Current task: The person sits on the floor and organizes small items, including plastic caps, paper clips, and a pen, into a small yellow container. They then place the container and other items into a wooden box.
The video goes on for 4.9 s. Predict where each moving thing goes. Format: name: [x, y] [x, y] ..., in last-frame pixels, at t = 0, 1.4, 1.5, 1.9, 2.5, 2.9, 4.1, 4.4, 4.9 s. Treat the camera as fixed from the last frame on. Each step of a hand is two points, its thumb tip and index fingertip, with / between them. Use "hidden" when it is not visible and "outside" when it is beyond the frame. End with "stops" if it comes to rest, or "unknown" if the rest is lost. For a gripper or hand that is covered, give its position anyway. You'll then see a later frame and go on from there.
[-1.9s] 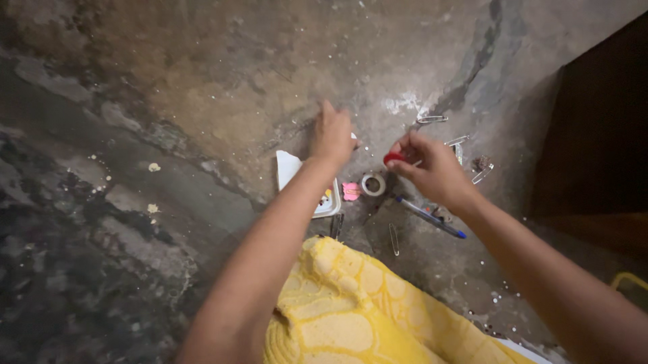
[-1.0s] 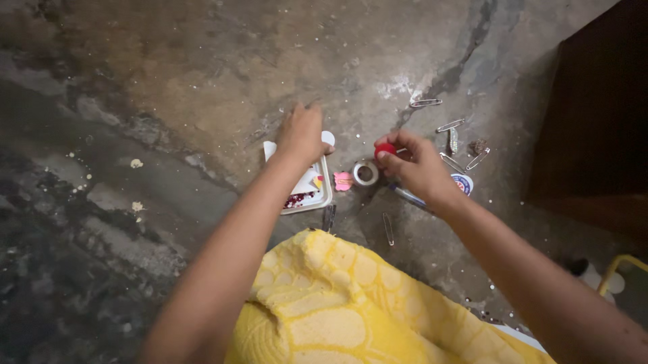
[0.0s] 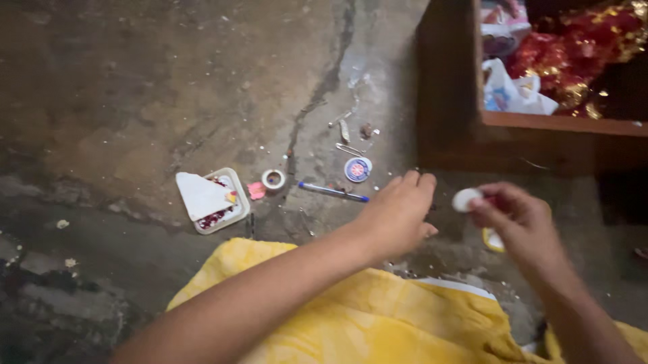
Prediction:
small bead tray with white paper: [214, 200] [221, 198] [221, 194] [229, 179] [379, 76] [378, 82] [372, 86] stops
small tape roll: [273, 179] [273, 179] [273, 179] [273, 179] [273, 179] [287, 171] [494, 187] [504, 215] [504, 215]
left hand: [431, 232]/[425, 189] [226, 236]/[202, 163] [225, 234]/[202, 162] [232, 209]/[212, 140] [270, 180]/[268, 159] [287, 181]/[290, 157] [409, 187]/[402, 154] [262, 199]/[241, 190] [259, 223]/[244, 223]
right hand: [478, 205]/[473, 196] [242, 226]/[223, 165] [242, 220]/[223, 158] [248, 205]/[233, 148] [378, 111]/[415, 69] [376, 111]/[397, 70] [483, 216]/[503, 171] [481, 226]/[512, 189] [360, 182]/[365, 155]

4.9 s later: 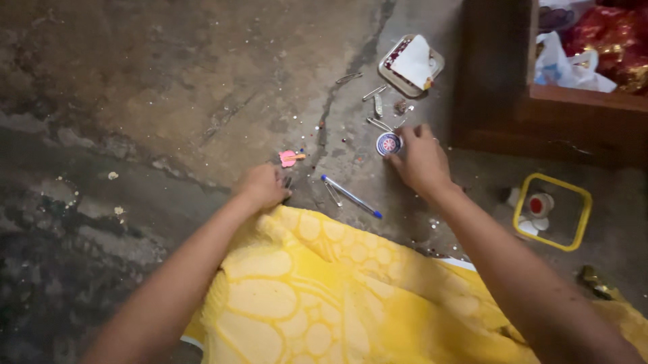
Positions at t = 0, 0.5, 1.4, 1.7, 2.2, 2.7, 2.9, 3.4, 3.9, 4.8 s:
pink hair clip: [291, 158] [290, 154] [302, 145] [370, 157] [456, 181] [541, 205] hidden hidden hidden [538, 218]
black hair clip: [286, 184] [289, 179] [298, 168] [359, 166] hidden hidden hidden hidden hidden hidden
round blue patterned disc: [389, 145] [382, 156] [413, 163] [423, 166] [585, 195] hidden hidden hidden hidden hidden
blue ballpoint pen: [351, 197] [351, 197] [357, 205] [413, 198] [583, 227] [571, 226] [568, 226] outside outside [622, 219]
left hand: [286, 194]/[273, 192] [299, 162]/[291, 148] [306, 126]/[313, 140] [378, 135]/[375, 144] [404, 164]/[394, 145] [544, 170]/[540, 186] [546, 171]/[549, 186] [505, 196]/[506, 165] [511, 197]/[511, 151] [557, 178]/[600, 124]
right hand: [389, 157]/[397, 131] [377, 163]/[377, 155] [340, 203]/[344, 201] [405, 176]/[405, 177] [555, 203]/[549, 200] [552, 220]/[551, 189] [547, 212]/[542, 193] outside [604, 181]/[601, 163] outside

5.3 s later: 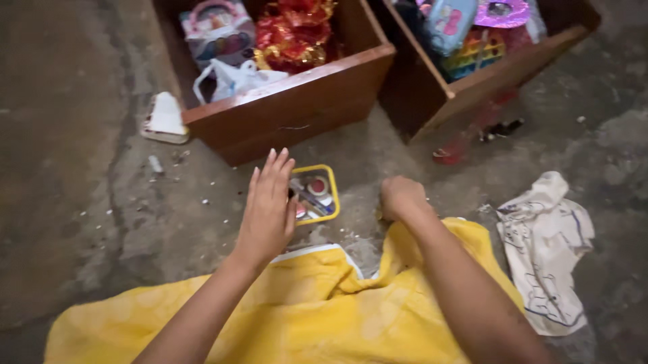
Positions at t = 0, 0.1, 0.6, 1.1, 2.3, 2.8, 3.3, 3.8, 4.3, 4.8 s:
gold foil cone: [382, 213] [380, 211] [319, 194] [325, 201] [318, 202] stops
black plastic cap: hidden hidden hidden hidden [399, 217] [389, 205] [311, 192] hidden hidden hidden
long red and clear plastic packet: [473, 131] [473, 131] [473, 131] [473, 131] [463, 143] [463, 140] [463, 140] [465, 135] [450, 131] [428, 165]
wooden drawer with red cloth and toy tin: [273, 66] [273, 66] [273, 66] [273, 66] [273, 66] [273, 66] [273, 66] [273, 66] [273, 37] [270, 87]
left hand: [291, 199]/[288, 159] [283, 199]/[283, 160] [276, 208]/[279, 171] [281, 226]/[280, 192] [301, 159]/[303, 126] [286, 199]/[288, 173] [282, 191]/[284, 163] [286, 104]/[262, 61] [294, 101]/[269, 92] [289, 153]/[267, 141]
right hand: [387, 213]/[391, 199] [382, 210]/[389, 196] [333, 198]/[324, 183] [352, 187]/[339, 174] [414, 176]/[435, 171] [388, 217]/[405, 198] [316, 199]/[322, 187] [434, 148]/[460, 145] [423, 148]/[424, 151] [375, 195]/[383, 200]

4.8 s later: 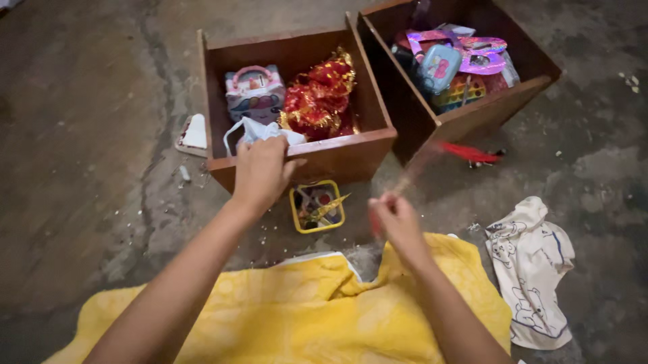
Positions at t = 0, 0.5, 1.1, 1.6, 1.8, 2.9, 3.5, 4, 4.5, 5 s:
blue ballpoint pen: [309, 203] [324, 207] [350, 213] hidden hidden hidden hidden hidden hidden hidden
clear container with yellow rim: [317, 206] [313, 229] [362, 228] [257, 174] [264, 174] [271, 174] [278, 177] [271, 176] [278, 178] [278, 182]
gold foil cone: [326, 209] [326, 209] [398, 201] [276, 165] [282, 169] [283, 174] stops
long red and clear plastic packet: [415, 174] [348, 194] [482, 143] [282, 127] [281, 132] [303, 155] [309, 158] stops
wooden drawer with red cloth and toy tin: [294, 106] [289, 121] [294, 175] [306, 167] stops
left hand: [302, 162]/[285, 152] [302, 177]/[284, 166] [304, 255]/[289, 233] [257, 193]/[256, 155] [269, 195]/[267, 160] [294, 196]/[256, 148] [284, 179]/[257, 150] [286, 186]/[275, 168] [275, 176]/[263, 150] [273, 181]/[261, 157]
right hand: [373, 205]/[380, 210] [337, 226]/[344, 222] [408, 215]/[436, 215] [289, 173]/[293, 168] [285, 181]/[296, 173] [301, 158]/[314, 142] [300, 166]/[306, 156] [299, 174]/[298, 161] [289, 160]/[296, 141] [285, 166]/[290, 152]

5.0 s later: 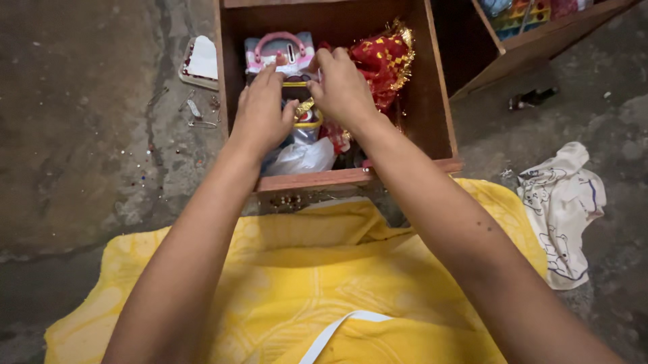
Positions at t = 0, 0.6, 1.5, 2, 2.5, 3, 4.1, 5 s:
clear container with yellow rim: [302, 106] [297, 103] [293, 90] stops
red cloth with gold trim: [383, 69] [374, 91] [381, 63] stops
white printed cloth: [560, 212] [560, 212] [619, 205] [626, 255] stops
black plastic bag: hidden outside outside outside outside outside [411, 225] [440, 186]
left hand: [294, 105]/[280, 74] [291, 106]/[281, 69] [429, 114]/[439, 67] [569, 171]/[627, 150] [544, 188]/[594, 153] [567, 128]/[574, 181] [428, 260]/[446, 151] [456, 203]/[451, 170]
right hand: [311, 86]/[317, 68] [385, 55]/[393, 33] [577, 227]/[582, 213] [646, 248]/outside outside [598, 217]/[627, 209] [426, 214]/[413, 199] [454, 139]/[464, 131]

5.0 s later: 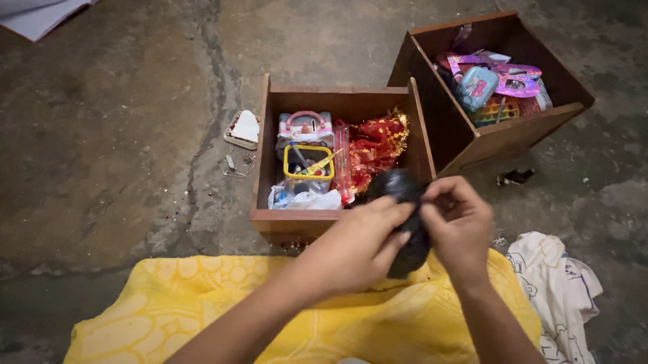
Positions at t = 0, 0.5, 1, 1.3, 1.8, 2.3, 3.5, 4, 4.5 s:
black plastic bag: [401, 220] [398, 221] [386, 222] [401, 227] [409, 229] [414, 225] [384, 213] [355, 153] [316, 155]
left hand: [415, 236]/[413, 215] [402, 200]/[393, 195] [378, 209]/[390, 200] [396, 216]/[398, 209] [402, 210]/[397, 202] [416, 223]/[405, 202] [366, 190]/[381, 190] [340, 133]/[360, 147] [300, 172]/[307, 133]
right hand: [425, 201]/[431, 195] [422, 207]/[427, 200] [396, 223]/[394, 212] [401, 213]/[414, 183] [414, 206]/[416, 187] [421, 222]/[419, 205] [387, 244]/[376, 207] [378, 179]/[365, 162] [324, 180]/[319, 173]

